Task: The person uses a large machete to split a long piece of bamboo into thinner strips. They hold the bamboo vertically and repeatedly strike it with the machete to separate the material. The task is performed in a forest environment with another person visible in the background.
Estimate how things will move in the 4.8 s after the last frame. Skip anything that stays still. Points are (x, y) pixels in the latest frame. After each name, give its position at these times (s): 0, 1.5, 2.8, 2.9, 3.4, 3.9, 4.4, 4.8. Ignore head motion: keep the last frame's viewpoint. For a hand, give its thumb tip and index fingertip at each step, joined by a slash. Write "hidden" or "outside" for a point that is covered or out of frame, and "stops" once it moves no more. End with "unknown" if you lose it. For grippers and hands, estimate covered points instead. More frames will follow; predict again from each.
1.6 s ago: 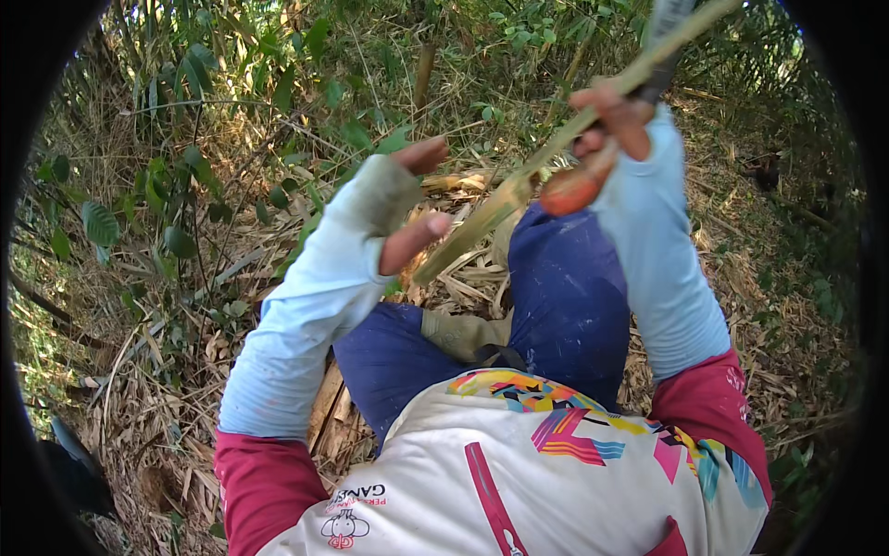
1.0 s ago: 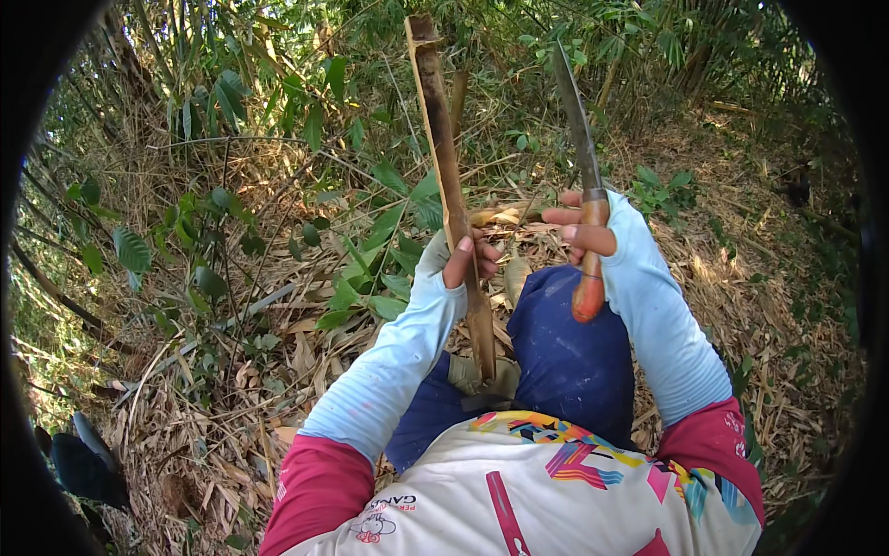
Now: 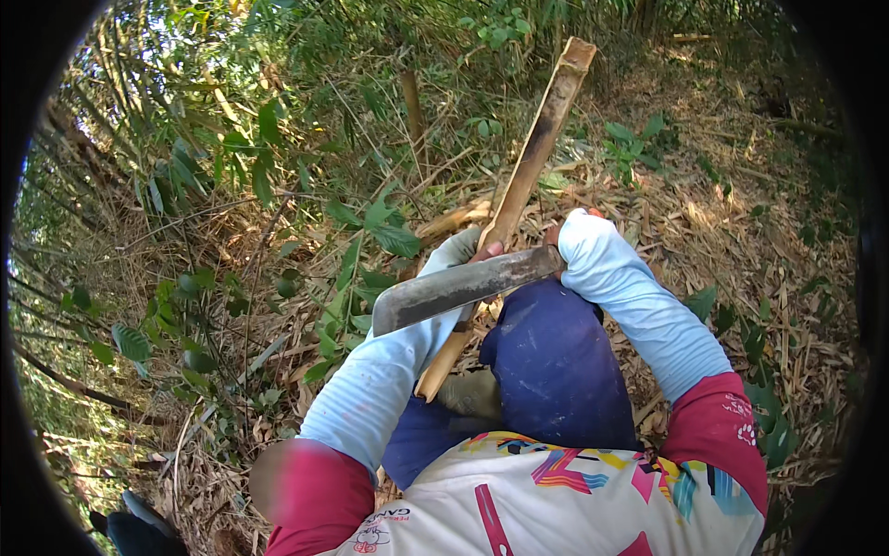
machete with wooden handle: (497, 275) (533, 281) (547, 287) (547, 287) (543, 290) (547, 291) (537, 258) (539, 265)
split bamboo strip: (503, 225) (555, 248) (565, 252) (564, 250) (558, 246) (556, 251) (539, 232) (539, 240)
left hand: (496, 240)/(501, 242) (538, 267)/(539, 262) (548, 281)/(546, 261) (547, 283)/(544, 263) (555, 290)/(548, 273) (539, 300)/(543, 271) (532, 253)/(531, 242) (538, 267)/(529, 261)
right hand: (559, 267)/(549, 246) (588, 279)/(587, 254) (594, 284)/(605, 262) (593, 285)/(605, 263) (596, 285)/(603, 267) (602, 284)/(614, 265) (589, 283)/(594, 265) (589, 276)/(592, 263)

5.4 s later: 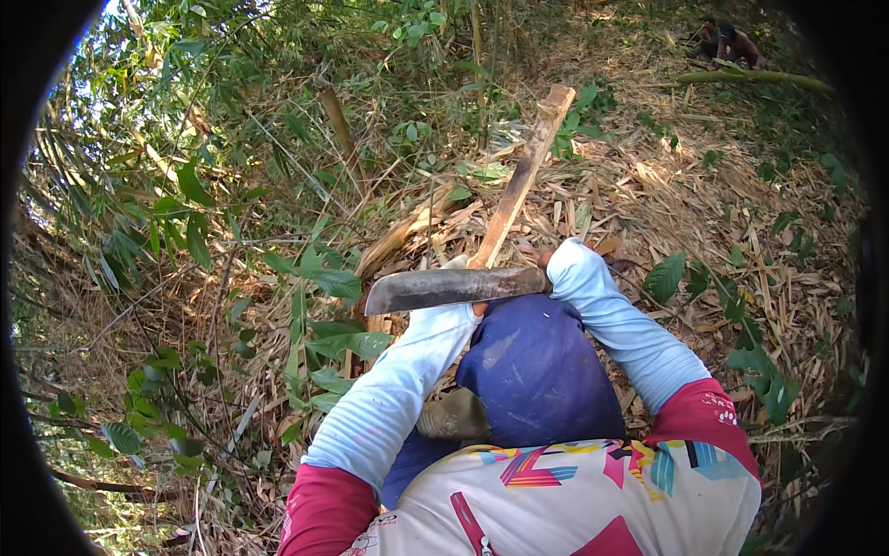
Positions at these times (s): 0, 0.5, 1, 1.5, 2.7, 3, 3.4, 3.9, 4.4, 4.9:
machete with wooden handle: (481, 285) (464, 295) (474, 300) (474, 307) (496, 251) (491, 252) (483, 286) (482, 286) (485, 288) (478, 301)
split bamboo strip: (483, 260) (476, 272) (483, 275) (480, 283) (452, 251) (448, 248) (426, 253) (445, 246) (489, 261) (495, 269)
left hand: (486, 294)/(473, 266) (454, 255)/(495, 270) (445, 262)/(469, 269) (462, 304)/(470, 295) (469, 261)/(462, 265) (466, 262)/(465, 264) (443, 246)/(442, 247) (469, 250)/(463, 257) (487, 275)/(496, 266) (491, 265)/(506, 264)
right hand: (547, 280)/(546, 262) (534, 273)/(535, 265) (543, 282)/(547, 267) (547, 276)/(550, 266) (545, 297)/(546, 267) (539, 301)/(536, 268) (534, 294)/(529, 267) (548, 268)/(543, 257) (542, 272)/(540, 260) (539, 269)/(533, 258)

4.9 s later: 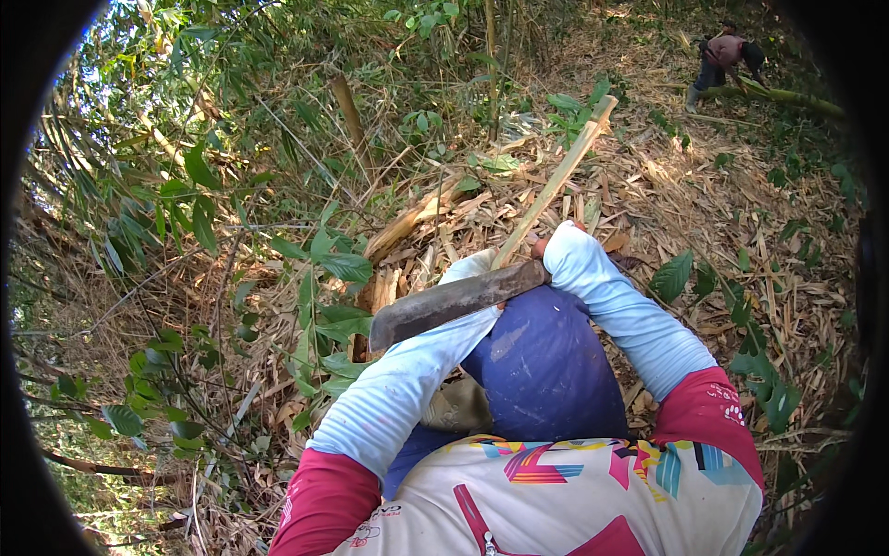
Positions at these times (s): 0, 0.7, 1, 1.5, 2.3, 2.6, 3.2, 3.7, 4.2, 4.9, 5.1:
machete with wooden handle: (482, 292) (500, 291) (514, 288) (514, 289) (488, 271) (466, 278) (473, 292) (485, 291) (509, 258) (510, 217) (522, 215)
split bamboo strip: (500, 260) (498, 266) (500, 269) (495, 268) (476, 242) (482, 248) (493, 269) (495, 276) (461, 261) (459, 243) (468, 236)
left hand: (496, 255)/(511, 255) (494, 292)/(490, 292) (502, 298)/(496, 301) (495, 296)/(485, 296) (474, 259)/(482, 268) (480, 266)/(488, 271) (487, 281)/(494, 279) (477, 292)/(479, 284) (448, 287)/(458, 281) (490, 245)/(459, 238) (502, 247)/(464, 240)
right hand: (545, 261)/(539, 250) (560, 262)/(558, 250) (572, 263)/(578, 250) (576, 273)/(588, 251) (551, 272)/(558, 260) (540, 260)/(537, 252) (530, 259)/(540, 255) (557, 263)/(565, 254) (570, 265)/(587, 252) (534, 276)/(542, 260) (536, 279)/(540, 262)

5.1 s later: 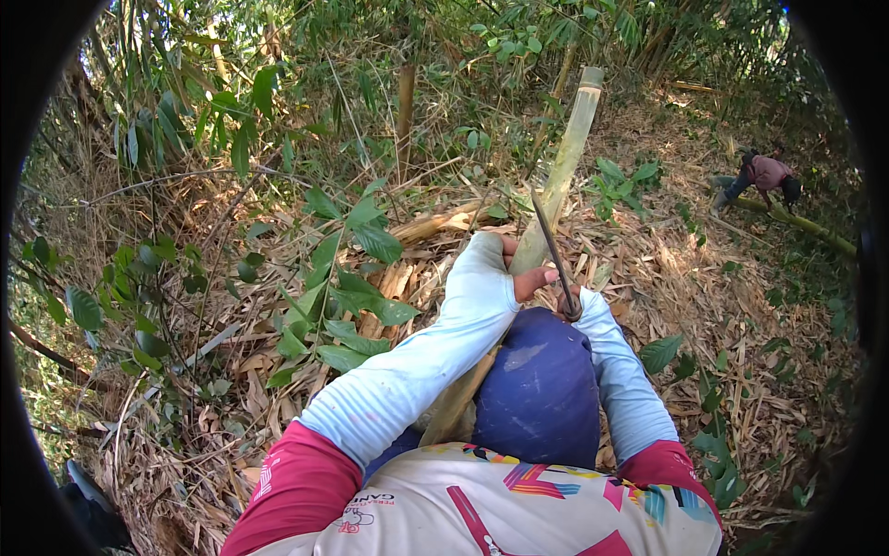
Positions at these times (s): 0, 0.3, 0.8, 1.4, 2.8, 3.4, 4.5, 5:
machete with wooden handle: (556, 256) (568, 265) (588, 268) (543, 271) (483, 280) (461, 258) (443, 207) (459, 203)
split bamboo strip: (526, 256) (542, 259) (557, 267) (501, 244) (511, 256) (493, 260) (438, 281) (404, 321)
left hand: (554, 274)/(518, 258) (549, 270)/(531, 264) (550, 278)/(540, 272) (515, 254)/(498, 247) (513, 291)/(509, 273) (507, 306)/(515, 263) (464, 256)/(456, 254) (431, 304)/(427, 299)
right hand: (549, 315)/(557, 302) (550, 310)/(554, 298) (552, 307)/(557, 299) (558, 313)/(563, 305) (542, 285)/(545, 264) (514, 270)/(508, 247) (501, 213)/(497, 210) (509, 210)/(504, 208)

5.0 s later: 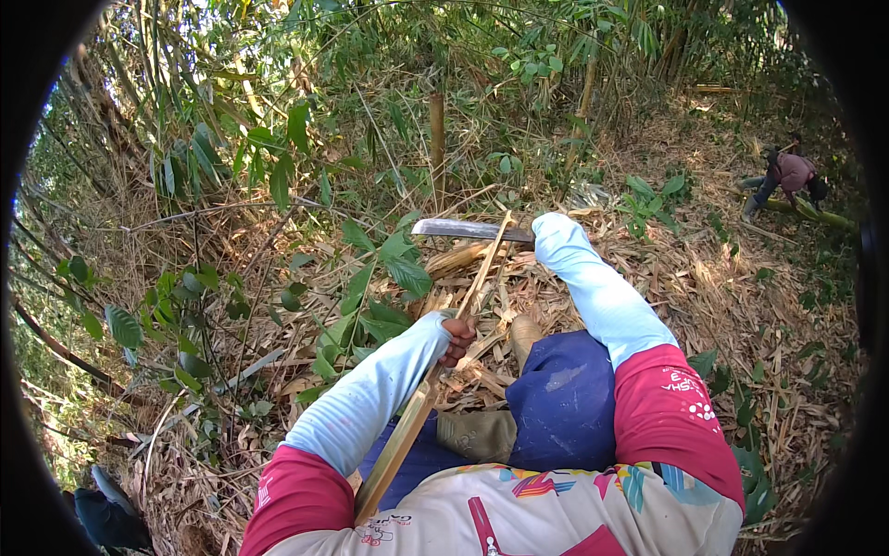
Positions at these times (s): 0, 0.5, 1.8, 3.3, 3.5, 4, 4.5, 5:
machete with wooden handle: (495, 232) (473, 245) (484, 231) (370, 312) (368, 304) (368, 268) (374, 213) (414, 162)
split bamboo strip: (444, 347) (438, 350) (392, 368) (378, 284) (385, 280) (398, 283) (403, 277) (405, 292)
left hand: (471, 330)/(467, 326) (459, 332)/(455, 332) (409, 366)/(406, 362) (383, 293)/(393, 314) (394, 298)/(399, 308) (403, 265)/(411, 285) (410, 235)/(416, 254) (410, 258)/(419, 278)
right hand: (543, 236)/(538, 235) (511, 237)/(510, 235) (515, 246)/(517, 243) (428, 295)/(419, 278) (426, 293)/(420, 280) (426, 247)/(411, 234) (434, 232)/(423, 209) (471, 202)/(468, 185)

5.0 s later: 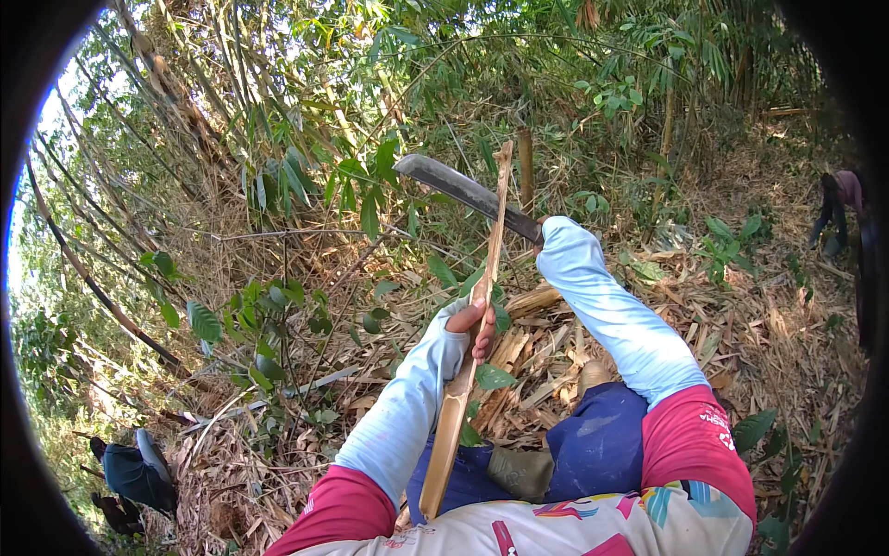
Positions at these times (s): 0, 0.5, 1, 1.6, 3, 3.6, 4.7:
machete with wooden handle: (493, 206) (491, 205) (481, 216) (468, 289) (516, 184) (537, 177) (571, 352)
split bamboo strip: (474, 331) (463, 343) (452, 351) (431, 373) (422, 396) (395, 337) (604, 332)
left hand: (482, 300)/(488, 319) (469, 289)/(479, 303) (459, 287)/(468, 299) (448, 341)/(450, 357) (427, 388)/(427, 398) (402, 350)/(416, 349) (583, 317)/(598, 323)
right hand: (545, 248)/(544, 231) (548, 206)/(536, 198) (530, 234)/(532, 223) (524, 289)/(523, 282) (514, 251)/(523, 243) (538, 254)/(550, 237) (630, 355)/(626, 332)

